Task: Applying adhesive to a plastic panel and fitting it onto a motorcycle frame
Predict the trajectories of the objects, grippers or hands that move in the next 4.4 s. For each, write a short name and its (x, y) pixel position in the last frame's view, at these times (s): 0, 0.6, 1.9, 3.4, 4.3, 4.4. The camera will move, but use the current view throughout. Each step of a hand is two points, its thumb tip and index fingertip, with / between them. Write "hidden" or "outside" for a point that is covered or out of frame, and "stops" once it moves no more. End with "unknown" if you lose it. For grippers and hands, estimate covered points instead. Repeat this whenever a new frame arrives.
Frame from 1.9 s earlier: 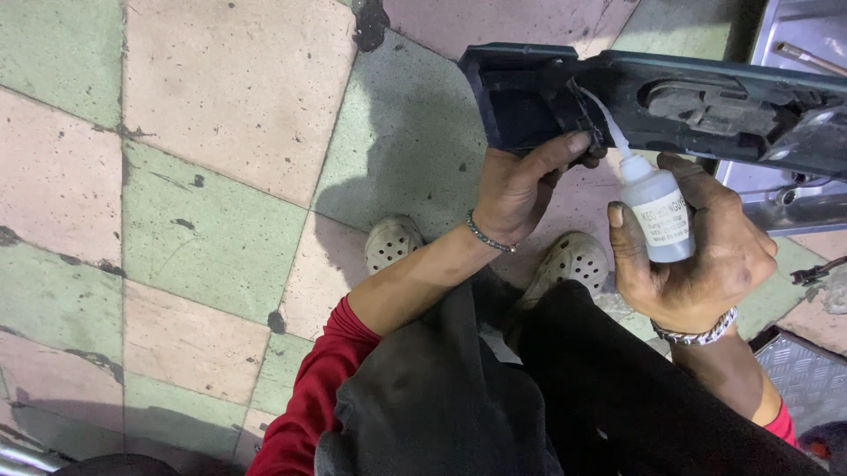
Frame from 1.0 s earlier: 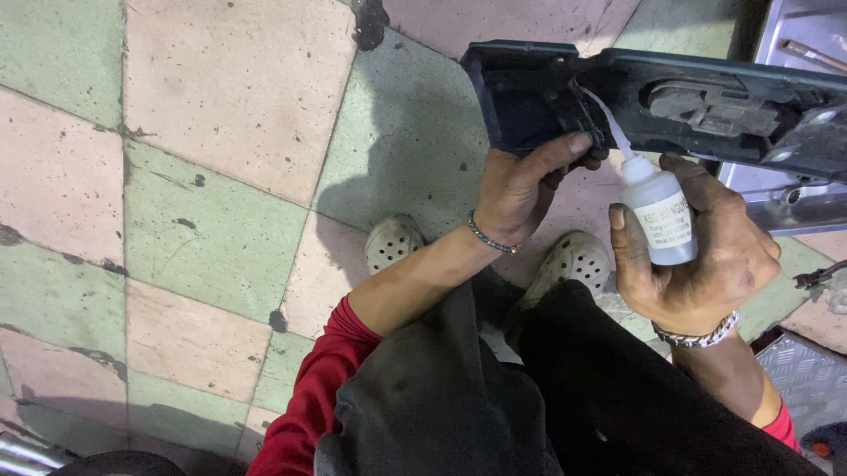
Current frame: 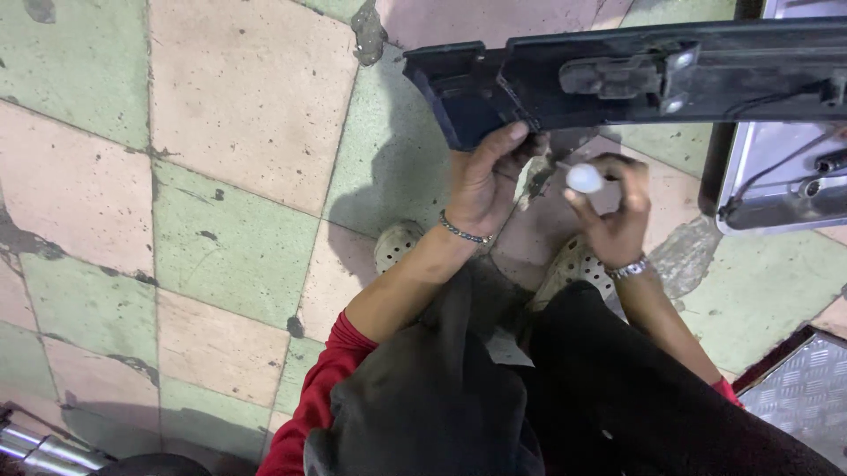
long dark green plastic panel: (648, 77) (644, 78) (666, 138) (666, 139) (673, 136) (675, 149)
white glue bottle with nozzle: (584, 178) (564, 180) (575, 183) stops
left hand: (528, 144)/(526, 128) (514, 134)/(513, 120) (537, 161)/(528, 145) (535, 162)/(520, 125) (536, 160)/(528, 158) (540, 164)/(538, 165)
right hand: (571, 187)/(600, 166) (549, 194)/(574, 166) (642, 170)/(678, 154) (617, 177)/(634, 172) (601, 195)/(698, 138) (605, 202)/(644, 137)

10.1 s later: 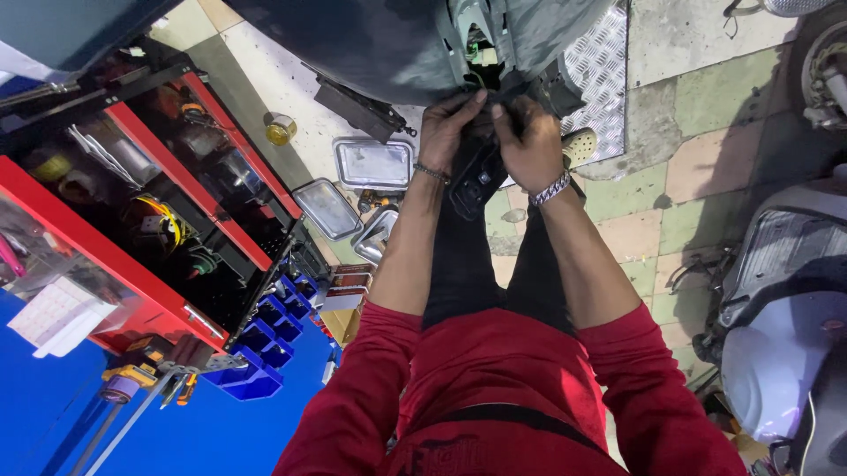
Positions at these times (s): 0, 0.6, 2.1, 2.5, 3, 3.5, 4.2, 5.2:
long dark green plastic panel: (496, 152) (497, 139) (453, 89) (468, 82) (446, 68) (427, 58) (418, 57) (508, 118)
left hand: (483, 95)/(486, 95) (463, 126)/(475, 107) (490, 63)/(384, 56) (529, 54)/(412, 36) (475, 48)/(394, 28) (425, 52)/(350, 46) (361, 34)/outside (480, 330)/(442, 310)
right hand: (496, 106)/(504, 121) (496, 88)/(504, 113) (515, 123)/(506, 120) (507, 123)/(498, 119) (485, 105)/(487, 98) (479, 106)/(482, 100) (457, 105)/(474, 94) (472, 221)/(478, 235)

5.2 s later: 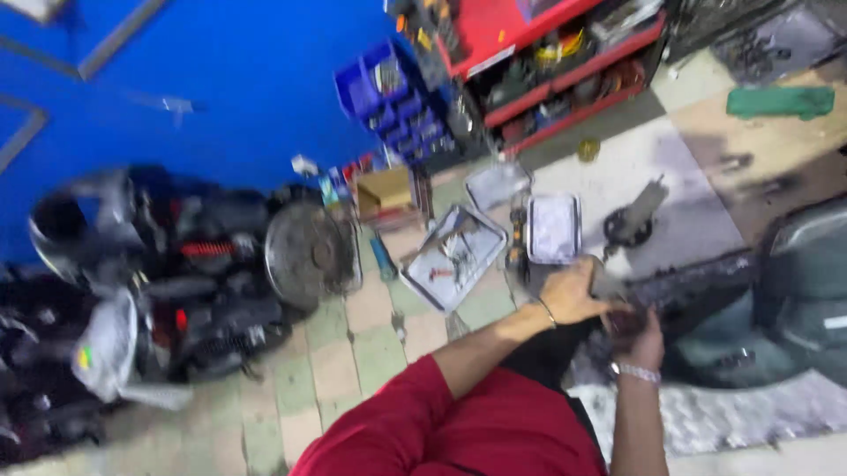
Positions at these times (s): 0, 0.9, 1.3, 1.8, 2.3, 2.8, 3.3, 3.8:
blue corded hot glue gun: hidden hidden hidden hidden hidden hidden (356, 174) (382, 180)
left hand: (622, 307)/(595, 272) (440, 329)/(438, 314) (352, 332)/(354, 319) (330, 278)/(334, 290) (360, 197)/(350, 200) (327, 190)/(327, 186) (329, 228)/(332, 230) (360, 244)/(361, 243)
right hand: (651, 302)/(632, 309) (442, 322)/(424, 303) (375, 292)/(366, 292) (375, 230)/(371, 238) (332, 255)/(331, 262) (345, 191)/(340, 196) (337, 212)/(336, 215) (362, 242)/(368, 243)

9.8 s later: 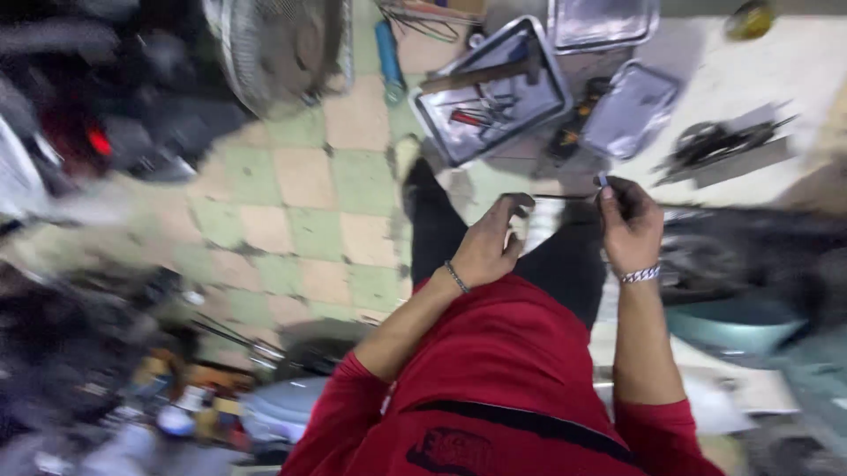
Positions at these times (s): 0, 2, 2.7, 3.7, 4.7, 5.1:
blue corded hot glue gun: hidden hidden (438, 44) (457, 110) (570, 232) hidden
white hot glue stick: (603, 185) (381, 103) (421, 116) (444, 179) (542, 296) hidden
right hand: (607, 189)/(602, 183) (379, 107)/(381, 102) (419, 96)/(419, 95) (448, 151)/(449, 150) (543, 296)/(543, 294) (586, 322)/(592, 319)

